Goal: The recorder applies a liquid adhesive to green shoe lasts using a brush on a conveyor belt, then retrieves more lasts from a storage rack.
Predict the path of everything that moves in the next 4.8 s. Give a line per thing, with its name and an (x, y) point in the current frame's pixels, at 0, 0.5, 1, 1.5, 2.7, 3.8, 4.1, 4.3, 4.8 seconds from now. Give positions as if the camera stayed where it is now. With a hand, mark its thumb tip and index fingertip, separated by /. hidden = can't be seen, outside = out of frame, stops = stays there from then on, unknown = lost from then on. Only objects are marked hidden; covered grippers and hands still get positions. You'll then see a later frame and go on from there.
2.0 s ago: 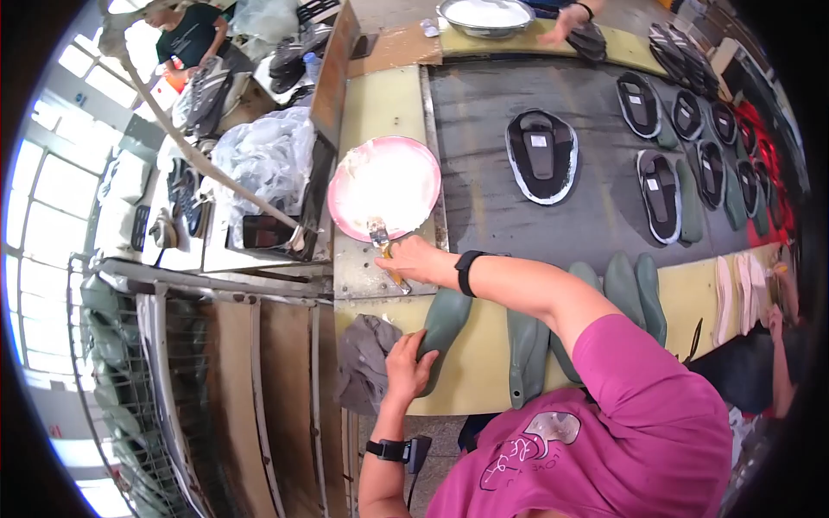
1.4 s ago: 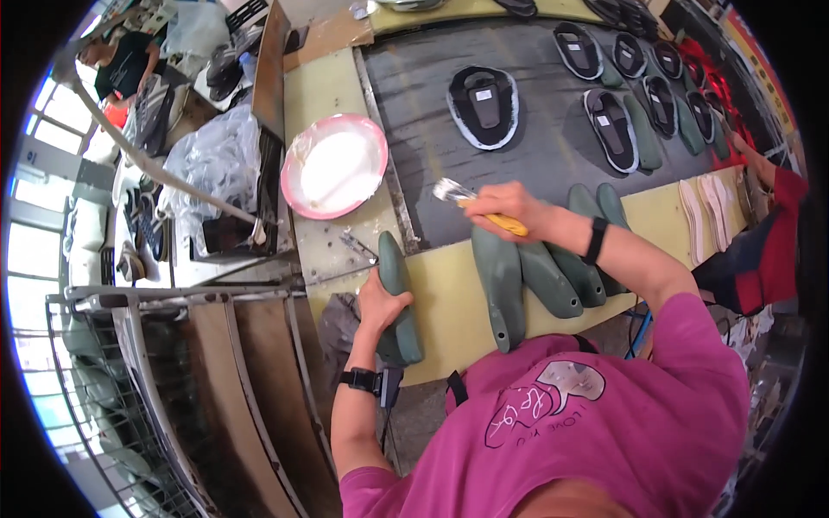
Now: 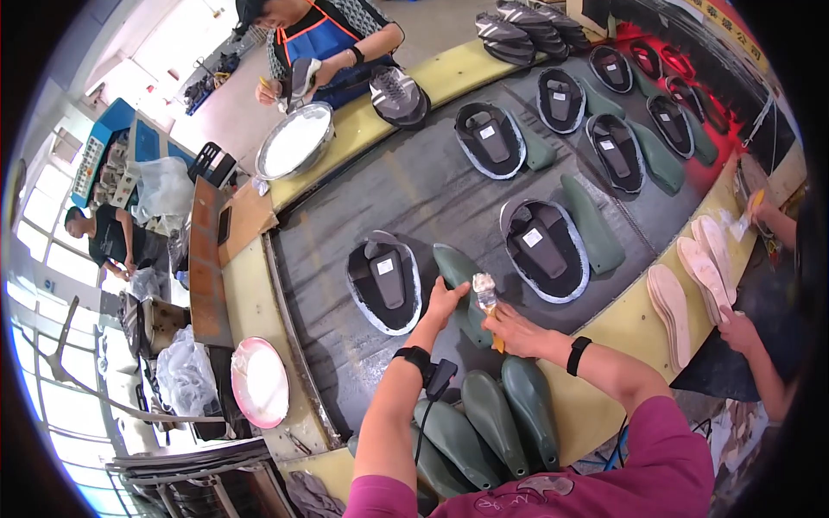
yellow-handled glue brush: (490, 308) (460, 249) (441, 207) (471, 235) (522, 409) (539, 391) (529, 388) (528, 394) (511, 420)
green shoe last: (462, 290) (421, 234) (414, 200) (464, 177) stops
green shoe last: (355, 445) (355, 445) (355, 445) (364, 484) (423, 465) (527, 277) stops
green shoe last: (434, 467) (434, 467) (434, 467) (434, 467) (434, 467) (445, 469) (431, 466) (420, 482) (400, 484)
left hand: (468, 285)/(453, 275) (393, 414)/(388, 403) (374, 492)/(359, 483) (404, 478)/(371, 463) (417, 437)/(427, 410) (446, 444)/(431, 423) (454, 457)/(429, 433) (436, 473)/(417, 443) (414, 455)/(400, 439)
right hand: (501, 337)/(491, 326) (459, 273)/(455, 261) (425, 223)/(433, 212) (458, 259)/(464, 240) (511, 427)/(514, 421) (523, 424)/(529, 404) (502, 421)/(523, 393) (504, 424)/(522, 399) (497, 437)/(504, 424)

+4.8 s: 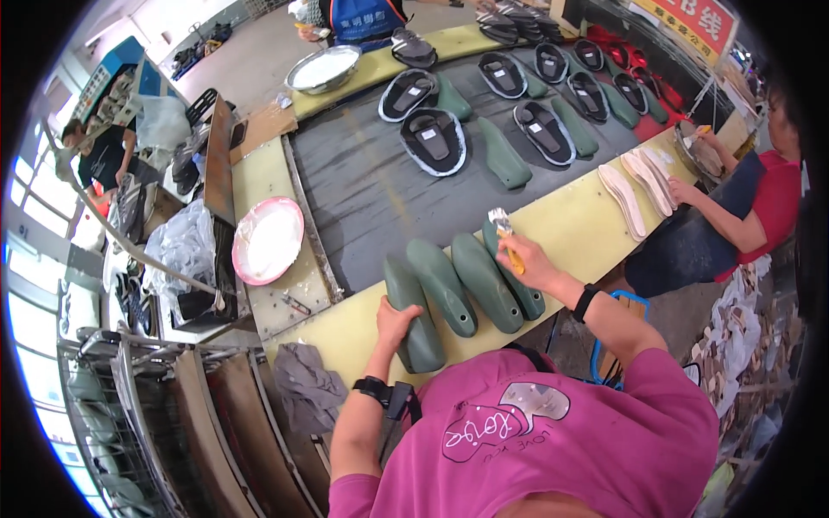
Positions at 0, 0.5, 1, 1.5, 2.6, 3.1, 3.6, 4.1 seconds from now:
yellow-handled glue brush: (508, 241) (472, 213) (523, 236) (524, 253) (513, 234) (451, 225) (491, 251) (504, 267)
green shoe last: (412, 313) (438, 294) (383, 214) (363, 160) (384, 134) stops
green shoe last: (442, 285) (442, 285) (442, 285) (442, 285) (418, 313) (421, 295) (407, 248) (418, 209)
left hand: (416, 307)/(399, 300) (433, 306)/(428, 276) (382, 216)/(377, 211) (358, 155)/(346, 152) (412, 315)/(387, 295) (420, 300)/(415, 277) (407, 243)/(403, 231) (417, 195)/(399, 197)
right hand: (498, 261)/(502, 247) (474, 209)/(470, 222) (519, 251)/(519, 239) (520, 268)/(517, 256) (512, 247)/(509, 235) (451, 226)/(445, 229) (484, 270)/(487, 259) (499, 287)/(498, 275)

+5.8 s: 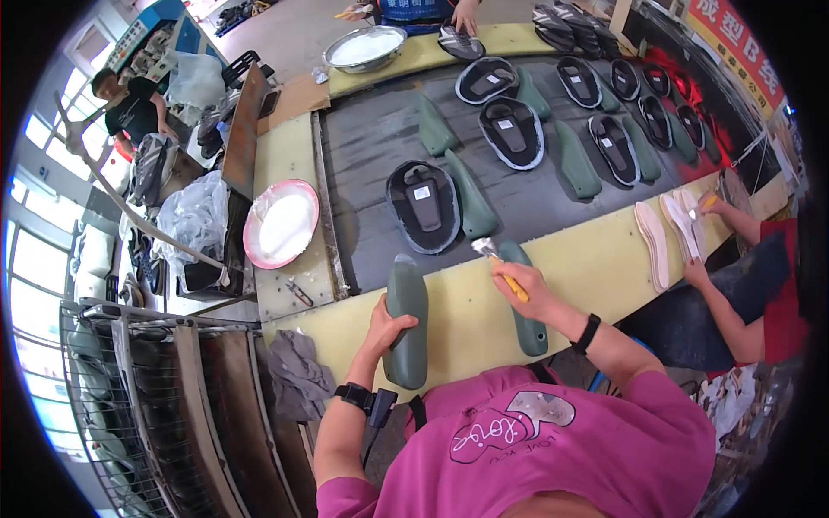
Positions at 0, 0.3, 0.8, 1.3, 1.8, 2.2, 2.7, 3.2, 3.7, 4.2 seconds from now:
yellow-handled glue brush: (501, 269) (510, 276) (513, 272) (500, 257) (513, 269) (539, 248) (534, 247) (479, 256) (439, 246) (319, 247)
green shoe last: (405, 321) (398, 302) (353, 211) (344, 147) (351, 147) stops
green shoe last: (523, 300) (523, 300) (523, 300) (523, 300) (523, 300) (498, 292) (462, 297) (397, 275) (374, 229) (359, 218)
left hand: (416, 323)/(408, 297) (424, 346)/(400, 317) (381, 243)/(358, 223) (354, 175)/(340, 156) (426, 256)/(417, 239) (504, 306)/(485, 268) (467, 293)/(455, 268) (404, 272)/(400, 252) (386, 228)/(366, 213) (348, 380)/(326, 369)
right hand: (494, 284)/(495, 281) (513, 304)/(510, 291) (524, 316)/(515, 300) (525, 325)/(516, 309) (507, 302)/(505, 288) (534, 260)/(529, 252) (526, 254)/(520, 255) (482, 267)/(478, 271) (464, 257)/(460, 257) (332, 255)/(316, 251)

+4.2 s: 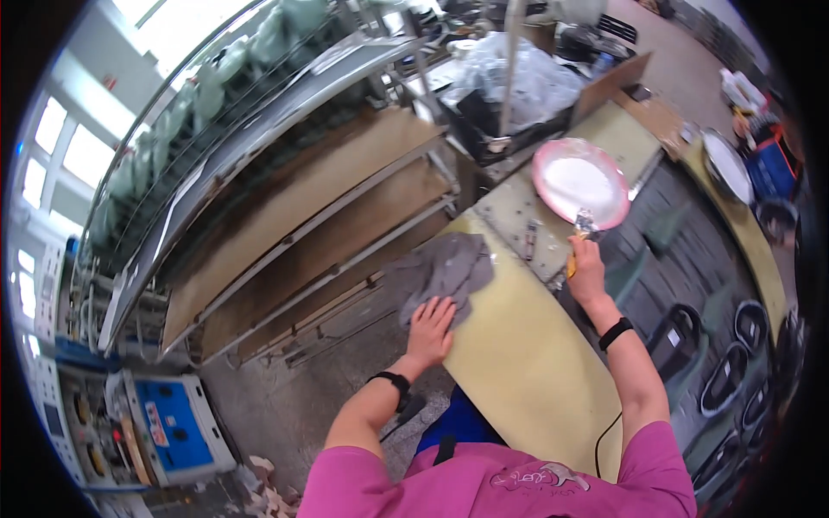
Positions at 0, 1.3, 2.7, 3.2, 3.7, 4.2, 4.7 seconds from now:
yellow-handled glue brush: (578, 242) hidden hidden (599, 170) stops
wheeled metal rack of lasts: (266, 201) (248, 198) (251, 213) (268, 194) (240, 222) (227, 265) (236, 292)
left hand: (449, 332)/(451, 305) (209, 315)/(212, 319) (197, 326)/(203, 332) (225, 329)/(239, 329) (252, 325)/(248, 320) (306, 398)/(300, 394) (376, 440)/(366, 438)
right hand: (575, 260)/(574, 241) (459, 94)/(463, 102) (444, 120)/(446, 109) (421, 143)/(424, 122) (369, 241)/(374, 207) (348, 281)/(321, 262) (336, 174)/(338, 142)

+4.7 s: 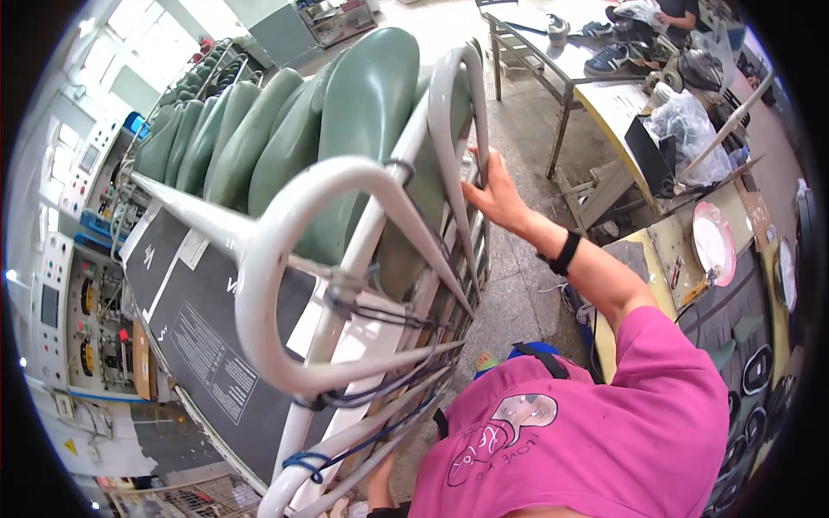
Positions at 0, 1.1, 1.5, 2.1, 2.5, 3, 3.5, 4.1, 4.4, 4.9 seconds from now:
wheeled metal rack of lasts: (298, 265) (262, 349) (261, 399) (251, 379) (251, 379) (251, 379) (251, 379) (281, 400) (307, 410) (294, 411)
green shoe last: hidden (207, 365) (207, 365) (207, 365) (191, 367) (149, 319) (166, 370) (166, 370) (166, 370) hidden
left hand: (393, 441)/(383, 434) (434, 455)/(423, 448) (458, 492)/(452, 492) (513, 428)/(508, 428) (455, 362)/(454, 366) (405, 346)/(405, 348) (392, 342)/(393, 343) (355, 291)/(358, 299) (399, 245)/(404, 254) (429, 213)/(430, 228)
right hand: (463, 186)/(474, 147) (464, 447)/(456, 433) (437, 407)/(433, 404) (238, 247)/(210, 242) (181, 295)/(160, 289) (107, 277)/(122, 272) (119, 257)/(131, 257) (226, 177)/(222, 180) (224, 219)/(221, 224) (223, 238)/(221, 243)

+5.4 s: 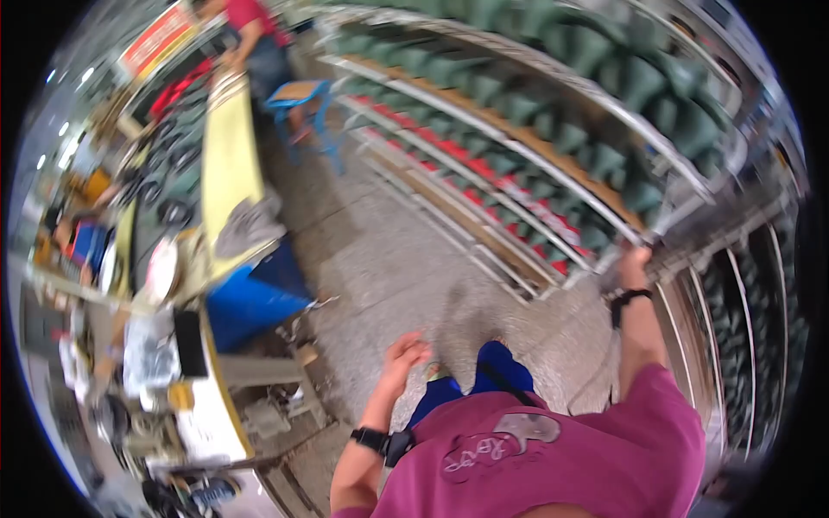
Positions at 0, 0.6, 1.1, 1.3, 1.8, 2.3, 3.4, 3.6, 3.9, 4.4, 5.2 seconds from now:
wheeled metal rack of lasts: (525, 136) (508, 160) (528, 151) (570, 175) (530, 197) (552, 198) (523, 180) (519, 162) (512, 167) (524, 194) (568, 224)
left hand: (415, 350)/(416, 339) (418, 430)/(415, 417) (534, 380)/(535, 342) (601, 375)/(605, 344) (594, 381)/(589, 368) (602, 390)/(601, 385) (522, 290)/(518, 294) (482, 248)/(475, 251) (433, 205)/(422, 197) (415, 176)/(421, 176) (496, 181)/(494, 182)
right hand: (624, 232)/(621, 228) (625, 209)/(615, 210) (564, 316)/(560, 318) (574, 343)/(559, 350) (702, 280)/(705, 269) (725, 227)/(719, 222) (706, 168)/(705, 189) (700, 164)/(701, 184) (696, 182)/(697, 205) (704, 239)/(696, 251) (739, 340)/(718, 349)

